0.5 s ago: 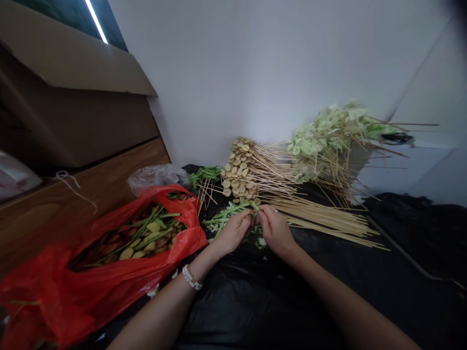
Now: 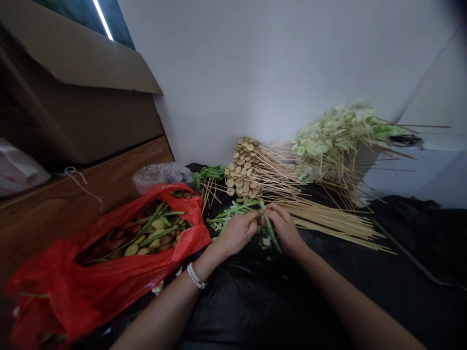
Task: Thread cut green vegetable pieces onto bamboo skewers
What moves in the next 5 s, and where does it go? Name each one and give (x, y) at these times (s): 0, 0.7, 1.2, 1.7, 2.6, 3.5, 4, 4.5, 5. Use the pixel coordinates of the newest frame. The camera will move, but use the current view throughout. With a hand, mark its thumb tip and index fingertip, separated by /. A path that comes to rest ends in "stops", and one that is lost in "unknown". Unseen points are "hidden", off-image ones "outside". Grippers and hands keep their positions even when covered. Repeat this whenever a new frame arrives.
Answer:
long flat green bean pod: (269, 227) (265, 224) (295, 200) (327, 192) (258, 206) (254, 209) (255, 209) (280, 200) (276, 211)
left hand: (255, 222)/(259, 227) (255, 226)/(259, 232) (250, 221)/(250, 229) (248, 216)/(251, 225) (253, 212)/(255, 217) (253, 218)/(254, 223) (249, 210)/(246, 217) (244, 209)/(243, 214) (259, 229)/(259, 227)
right hand: (263, 211)/(263, 216) (273, 201)/(269, 208) (310, 184)/(307, 195) (346, 182)/(338, 190) (279, 203)/(275, 191) (262, 220)/(255, 212) (260, 219)/(255, 210) (286, 194)/(283, 197) (282, 197)/(279, 201)

